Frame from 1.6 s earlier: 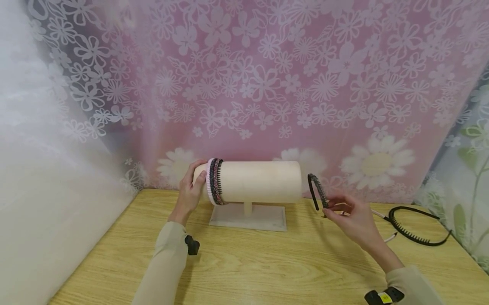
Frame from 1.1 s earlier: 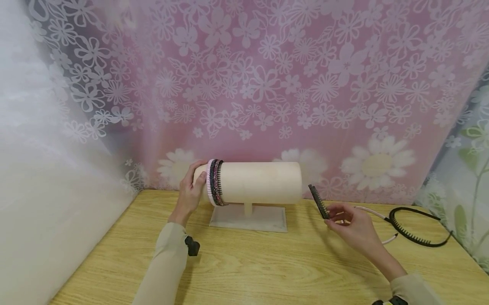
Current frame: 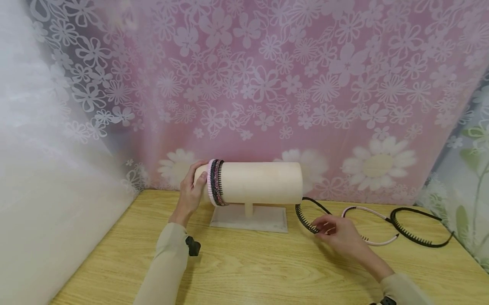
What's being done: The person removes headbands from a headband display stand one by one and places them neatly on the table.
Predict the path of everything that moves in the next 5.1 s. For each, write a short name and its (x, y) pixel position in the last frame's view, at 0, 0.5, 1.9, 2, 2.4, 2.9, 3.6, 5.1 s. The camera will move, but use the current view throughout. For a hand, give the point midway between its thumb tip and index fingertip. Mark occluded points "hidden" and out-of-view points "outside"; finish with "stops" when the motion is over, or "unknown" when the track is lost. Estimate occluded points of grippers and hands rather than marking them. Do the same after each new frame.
right hand: (318, 230) (315, 233) (326, 211) (330, 206) (330, 186) (318, 176) (286, 174) (232, 174)

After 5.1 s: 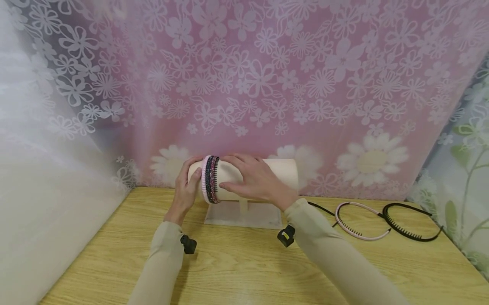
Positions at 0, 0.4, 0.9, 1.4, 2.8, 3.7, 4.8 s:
purple beaded toothed headband: (214, 179) (214, 179) (214, 179) (216, 179) (220, 180) (227, 181) hidden

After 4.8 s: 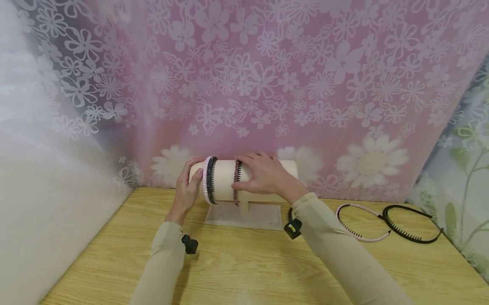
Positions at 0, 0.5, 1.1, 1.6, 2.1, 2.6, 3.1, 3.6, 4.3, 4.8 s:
purple beaded toothed headband: hidden (240, 181) (244, 181) (248, 182) (250, 181) (254, 182) (259, 182) (263, 181) (270, 181) (273, 181)

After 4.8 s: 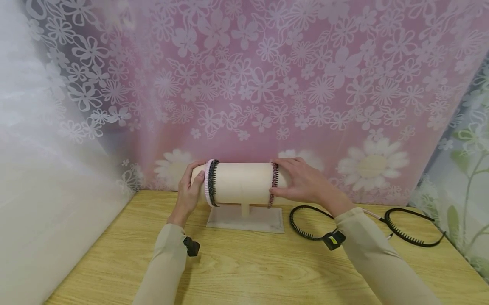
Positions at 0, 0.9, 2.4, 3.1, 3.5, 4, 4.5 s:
purple beaded toothed headband: (274, 183) (283, 183) (291, 182) (295, 180) (294, 179) (296, 178) (303, 178)
right hand: (275, 174) (284, 175) (292, 177) (299, 181) (302, 185) (305, 187) (310, 187)

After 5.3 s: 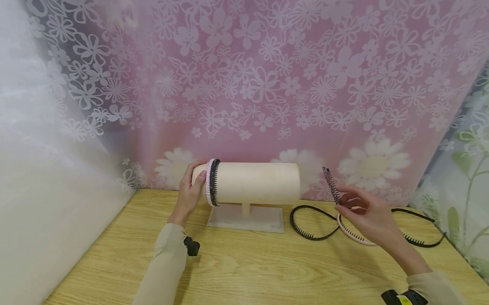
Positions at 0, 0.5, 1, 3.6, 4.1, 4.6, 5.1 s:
purple beaded toothed headband: (332, 186) (360, 201) (384, 218) hidden (428, 272) stops
right hand: (341, 199) (369, 216) (393, 236) unknown

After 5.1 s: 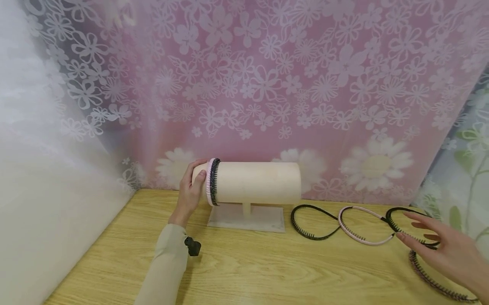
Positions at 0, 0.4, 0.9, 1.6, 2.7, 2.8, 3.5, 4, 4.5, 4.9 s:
right hand: (404, 222) (377, 208) (359, 199) (342, 190) (314, 182) (311, 181) (293, 177) (281, 175) (270, 173) (263, 173)

